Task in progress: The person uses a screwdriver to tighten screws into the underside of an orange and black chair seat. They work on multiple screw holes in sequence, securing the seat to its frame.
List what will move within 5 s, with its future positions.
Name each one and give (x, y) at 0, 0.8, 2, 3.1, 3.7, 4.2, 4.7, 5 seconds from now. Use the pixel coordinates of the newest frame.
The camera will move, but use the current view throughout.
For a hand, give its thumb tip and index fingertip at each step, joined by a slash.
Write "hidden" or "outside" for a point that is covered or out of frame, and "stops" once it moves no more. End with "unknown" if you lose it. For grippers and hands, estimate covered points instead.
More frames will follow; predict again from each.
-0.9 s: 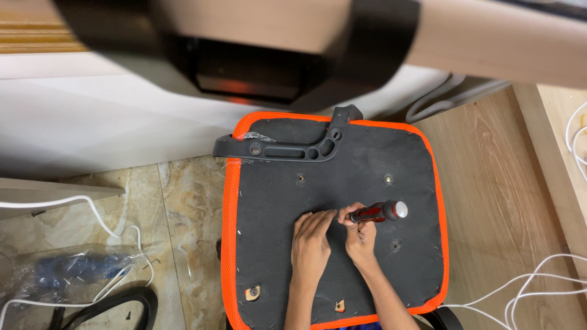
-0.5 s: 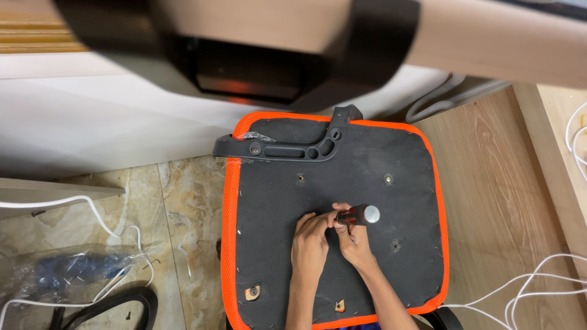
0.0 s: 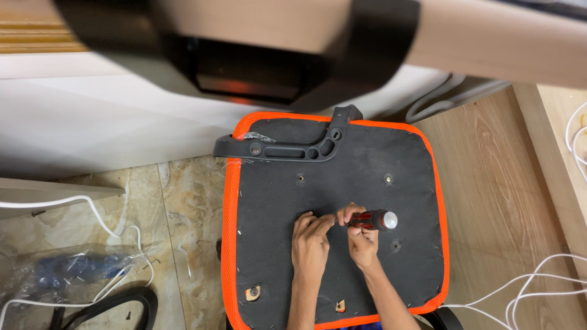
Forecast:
right hand: (355, 230)/(344, 220) (343, 225)/(340, 216) (355, 226)/(341, 218) (344, 226)/(345, 213) (350, 229)/(341, 212) stops

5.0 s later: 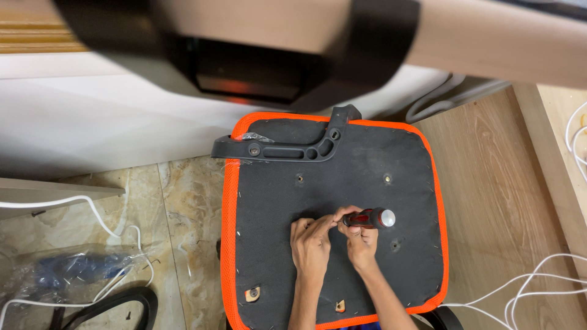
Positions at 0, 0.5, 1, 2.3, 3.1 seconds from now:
right hand: (352, 227)/(338, 213) (349, 230)/(342, 218) (349, 229)/(348, 215) (341, 227)/(345, 212) (346, 225)/(350, 214)

